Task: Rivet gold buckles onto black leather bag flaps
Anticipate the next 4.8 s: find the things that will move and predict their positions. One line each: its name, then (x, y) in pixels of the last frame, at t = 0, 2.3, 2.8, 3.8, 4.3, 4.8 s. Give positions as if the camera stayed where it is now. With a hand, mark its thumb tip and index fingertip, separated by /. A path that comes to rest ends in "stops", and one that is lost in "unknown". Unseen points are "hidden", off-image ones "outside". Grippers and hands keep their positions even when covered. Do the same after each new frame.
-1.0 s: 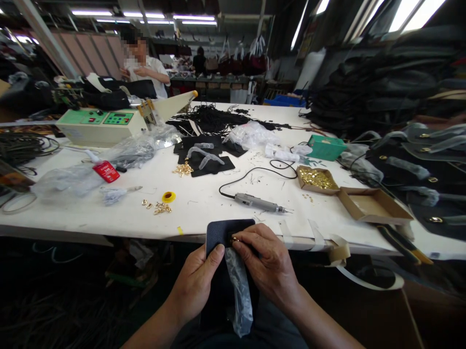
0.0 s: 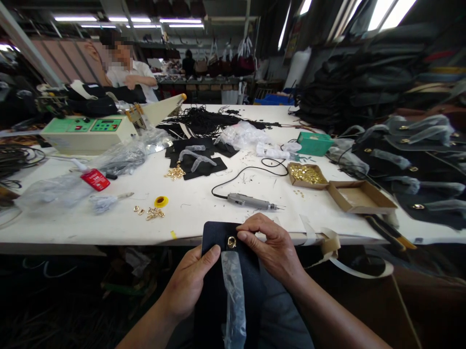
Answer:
black leather bag flap with wrapped handle: (200, 164) (194, 155) (162, 217) (140, 259) (138, 259) (135, 261)
left hand: (220, 246)/(232, 239) (211, 203)/(213, 213) (161, 212)/(175, 212) (120, 245)/(132, 244) (118, 248)/(131, 245) (116, 248)/(130, 245)
right hand: (239, 232)/(237, 233) (197, 153)/(196, 151) (177, 221)/(182, 215) (161, 198)/(162, 199) (158, 211)/(157, 213) (159, 211)/(162, 213)

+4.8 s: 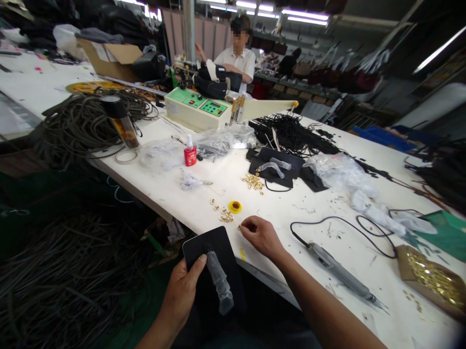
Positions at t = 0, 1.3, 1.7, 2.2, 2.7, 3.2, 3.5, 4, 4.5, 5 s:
black leather bag flap with wrapped handle: (217, 278) outside outside outside outside outside outside outside outside outside
gold buckle: (239, 228) outside outside outside outside outside outside outside hidden hidden
left hand: (206, 254)/(208, 248) outside/(277, 346) outside outside outside outside outside/(301, 348) outside/(310, 347) outside/(317, 332) outside/(327, 337)
right hand: (242, 228)/(243, 230) outside outside outside outside outside outside outside outside outside

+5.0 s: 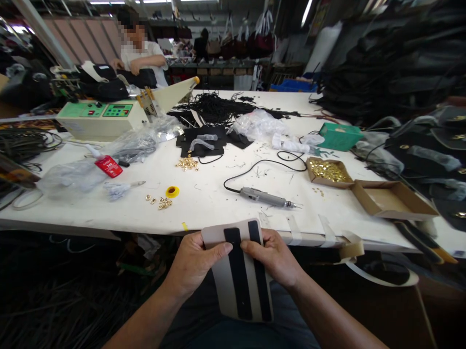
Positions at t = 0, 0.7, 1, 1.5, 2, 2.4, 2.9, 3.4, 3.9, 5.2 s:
black leather bag flap with wrapped handle: (239, 271) (236, 250) (232, 250) (231, 254) (232, 254) (233, 254) (229, 257) (237, 242) (235, 243) (230, 256)
left hand: (231, 245)/(231, 239) (233, 226)/(233, 223) (234, 219)/(235, 216) stops
right hand: (240, 243)/(244, 254) (239, 225)/(242, 229) (239, 216)/(244, 219) (241, 219)/(243, 219) (240, 219)/(242, 220) (241, 220)/(242, 220) (240, 221)/(243, 221) (254, 216)/(255, 209) (332, 202)/(331, 202) (323, 198)/(325, 201)

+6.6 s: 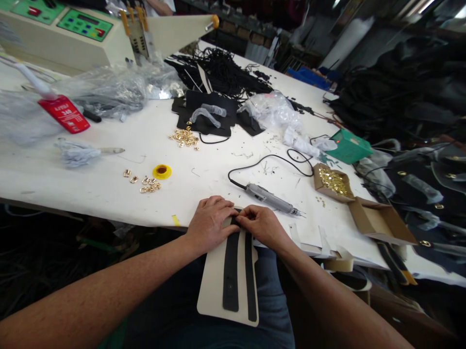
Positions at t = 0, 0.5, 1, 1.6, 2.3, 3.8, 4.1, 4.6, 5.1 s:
black leather bag flap with wrapped handle: (230, 267) (231, 265) (231, 263) (231, 265) (230, 268) (231, 267) (230, 266) (247, 276) (240, 276)
gray electric screwdriver: (272, 200) (272, 200) (270, 199) (295, 181) (274, 185) (263, 188) (254, 189) (275, 189) (282, 196)
left hand: (238, 227)/(239, 214) (238, 226)/(238, 213) (238, 226)/(238, 215) (238, 227)/(238, 214) (237, 226)/(237, 214) (237, 225)/(237, 214) (235, 222)/(236, 203) (246, 237)/(242, 226) (207, 246)/(199, 229)
right hand: (239, 218)/(240, 221) (239, 218)/(241, 222) (269, 204)/(272, 195) (287, 181)/(278, 188) (247, 192)/(250, 204) (239, 194)/(246, 208) (242, 203)/(243, 197) (278, 198)/(281, 190) (304, 276)/(280, 254)

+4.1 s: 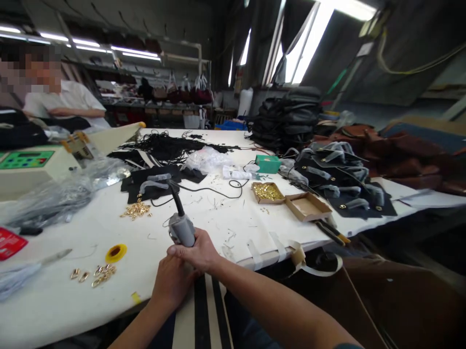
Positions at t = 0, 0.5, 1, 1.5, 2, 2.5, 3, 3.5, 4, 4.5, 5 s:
black leather bag flap with wrapped handle: (200, 315) (211, 313) (194, 315) outside outside outside outside outside outside outside (157, 335)
gold buckle: hidden hidden hidden hidden hidden hidden (99, 267) (93, 276) (105, 339) (144, 329) (163, 313)
gray electric screwdriver: (183, 233) (220, 219) (229, 222) stops
left hand: (194, 266)/(191, 248) (198, 274)/(196, 266) (157, 303)/(153, 292) outside/(134, 323) outside/(77, 342) outside/(83, 348) outside outside outside outside/(143, 336) outside/(161, 321)
right hand: (164, 250)/(174, 243) (221, 226)/(223, 218) (233, 282)/(223, 274) (186, 332)/(174, 307) (83, 330)/(92, 313) (97, 265)/(103, 271) (105, 268)/(103, 269) (89, 284)/(98, 283) (108, 342)/(106, 347) (147, 334)/(140, 341) (166, 319)/(160, 323)

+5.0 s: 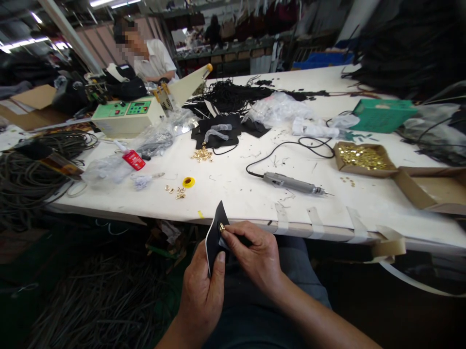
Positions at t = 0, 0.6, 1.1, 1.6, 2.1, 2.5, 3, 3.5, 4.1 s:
black leather bag flap with wrapped handle: (217, 240) (231, 246) (249, 267) (259, 254) (256, 232) (251, 225) (249, 230) (249, 237) (250, 240)
small gold rivet screw: hidden hidden hidden (257, 283) (257, 256) (252, 246) (248, 252) (247, 257) (248, 260)
left hand: (221, 256)/(220, 233) (242, 263)/(228, 229) (252, 260)/(244, 223) (255, 222)/(248, 208) (253, 207)/(253, 204) (249, 204)/(248, 203) (247, 207)/(248, 205) stops
right hand: (225, 233)/(220, 233) (230, 258)/(229, 234) (249, 228)/(245, 232) (259, 218)/(258, 225) (259, 205)/(258, 213) (253, 201)/(253, 209) (252, 203)/(253, 211) (251, 204)/(257, 209) (251, 206)/(255, 207)

